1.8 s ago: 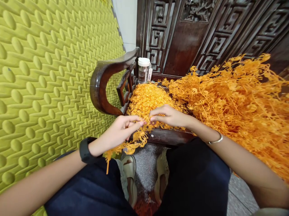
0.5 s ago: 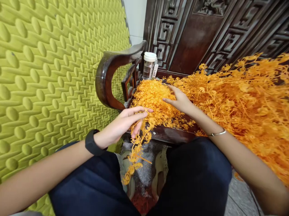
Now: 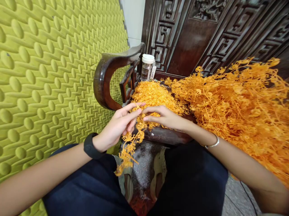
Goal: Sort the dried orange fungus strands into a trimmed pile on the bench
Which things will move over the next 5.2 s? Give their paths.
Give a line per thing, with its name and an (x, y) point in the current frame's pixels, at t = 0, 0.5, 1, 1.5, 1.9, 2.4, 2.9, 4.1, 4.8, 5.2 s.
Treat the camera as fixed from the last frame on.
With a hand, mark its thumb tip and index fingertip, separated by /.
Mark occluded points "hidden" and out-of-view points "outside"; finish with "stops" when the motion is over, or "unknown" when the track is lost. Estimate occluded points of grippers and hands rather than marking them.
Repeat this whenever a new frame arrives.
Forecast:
branched orange fungus strand: (131, 144) (132, 155) (139, 152) (141, 147) (143, 150) (134, 154) (140, 150) (149, 153) (152, 149) (149, 147)
left hand: (142, 110)/(146, 106) (148, 122)/(151, 131) (145, 118)/(155, 129) (139, 109)/(154, 118) (146, 117)/(152, 129) (149, 128)/(146, 134) (149, 128)/(141, 130) (147, 120)/(150, 123) (148, 120)/(153, 119) (145, 118)/(153, 118)
right hand: (143, 121)/(140, 121) (177, 95)/(175, 101) (197, 80)/(199, 68) (156, 118)/(151, 117) (145, 134)/(145, 137) (153, 124)/(150, 125) (145, 137)/(147, 135) (170, 101)/(172, 91) (167, 103)/(165, 97) (165, 104)/(163, 98)

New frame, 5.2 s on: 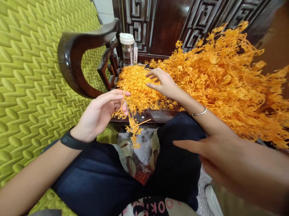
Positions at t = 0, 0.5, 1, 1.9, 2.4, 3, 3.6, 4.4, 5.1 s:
branched orange fungus strand: (132, 124) (133, 122) (131, 122) (131, 117) (137, 106) (128, 116) (138, 118) (128, 113) (125, 119)
left hand: (124, 97)/(132, 97) (124, 92)/(132, 93) (124, 90)/(131, 90) (130, 92)/(126, 89) (141, 99)/(133, 92) (138, 90)/(138, 94) (142, 106)/(141, 104) (136, 96)/(134, 92) (137, 93)/(137, 98)
right hand: (147, 85)/(145, 79) (145, 86)/(144, 79) (143, 83)/(141, 79) (130, 103)/(132, 102) (129, 97)/(131, 94) (142, 75)/(145, 75) (161, 57)/(163, 49) (135, 92)/(134, 86) (135, 88)/(141, 89)

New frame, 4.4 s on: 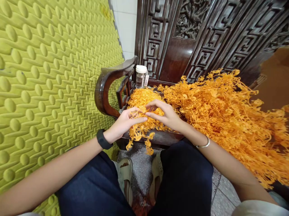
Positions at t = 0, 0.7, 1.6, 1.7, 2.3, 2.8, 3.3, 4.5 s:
branched orange fungus strand: (139, 133) (136, 138) (139, 142) (143, 137) (143, 130) (142, 130) (138, 130) (145, 132)
left hand: (148, 119)/(146, 115) (149, 116)/(148, 120) (152, 114)/(153, 113) (151, 112)/(151, 113) (146, 110)/(147, 109) (148, 109)/(147, 110) (148, 111)/(152, 103) (145, 112)/(146, 104)
right hand: (148, 115)/(147, 110) (148, 112)/(152, 112) (181, 84)/(184, 85) (174, 87)/(177, 85) (154, 101)/(152, 94) (149, 109)/(151, 106) (155, 100)/(159, 99) (156, 102)/(154, 103)

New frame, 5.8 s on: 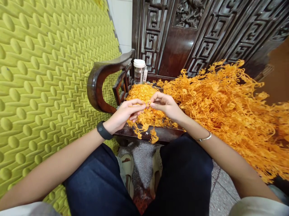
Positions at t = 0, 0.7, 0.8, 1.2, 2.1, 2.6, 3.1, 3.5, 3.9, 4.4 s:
branched orange fungus strand: (144, 124) (146, 127) (146, 129) (146, 152) (143, 125) (139, 122) (139, 124) (138, 129) (138, 131) (138, 123)
small orange fungus tuft: hidden hidden hidden hidden hidden hidden (148, 106) (149, 112) (150, 112) (150, 101)
left hand: (147, 107)/(145, 108) (146, 110)/(147, 112) (146, 110)/(147, 113) (151, 128)/(158, 110) (144, 108)/(144, 100) (148, 111)/(147, 111) (148, 113)/(149, 117) (151, 124)/(151, 128) (149, 128)/(151, 129) (148, 112)/(150, 115)
right hand: (148, 105)/(152, 104) (150, 105)/(152, 106) (150, 107)/(151, 108) (170, 86)/(170, 88) (151, 104)/(148, 105) (148, 109)/(149, 111) (148, 106)/(149, 107) (148, 111)/(149, 114) (149, 111)/(151, 114) (151, 100)/(153, 102)

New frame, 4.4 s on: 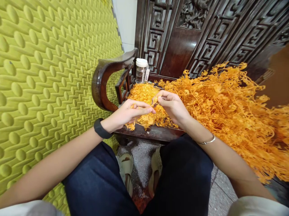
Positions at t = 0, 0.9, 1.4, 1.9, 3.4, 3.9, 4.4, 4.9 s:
branched orange fungus strand: (142, 121) (145, 119) (148, 118) (148, 137) (146, 126) (148, 119) (149, 118) (150, 126)
small orange fungus tuft: (155, 100) (157, 88) (158, 83) (186, 63) hidden hidden hidden hidden
left hand: (153, 111)/(154, 114) (155, 96)/(159, 99) (157, 91)/(159, 93) (167, 119)/(166, 124) (147, 105)/(153, 102) (148, 103)/(152, 102) (149, 103)/(149, 105) (147, 110)/(151, 114)
right hand: (156, 99)/(158, 101) (158, 91)/(161, 90) (158, 86)/(161, 85) (188, 62)/(185, 64) (161, 87)/(158, 85) (151, 104)/(150, 104) (156, 93)/(158, 96) (174, 83)/(174, 84)

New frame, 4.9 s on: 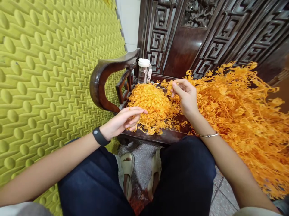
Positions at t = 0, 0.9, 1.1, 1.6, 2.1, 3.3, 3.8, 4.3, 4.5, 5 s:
branched orange fungus strand: (147, 128) (122, 117) (122, 138) (137, 137) (126, 149) (138, 138) (134, 133) (130, 137) (128, 143) (129, 148)
left hand: (144, 112)/(148, 115) (96, 87)/(126, 106) (80, 99)/(127, 121) (146, 126)/(149, 116) (145, 121)/(143, 114) (143, 113)/(152, 101) (145, 117)/(152, 123) (148, 114)/(143, 125) (146, 118)/(138, 131) (143, 115)/(148, 127)
right hand: (173, 84)/(173, 85) (160, 96)/(164, 82) (160, 97)/(162, 84) (155, 102)/(150, 106) (149, 140)/(140, 135) (149, 113)/(147, 111) (148, 109)/(150, 107) (145, 112)/(151, 110) (172, 87)/(176, 89) (163, 94)/(167, 81)

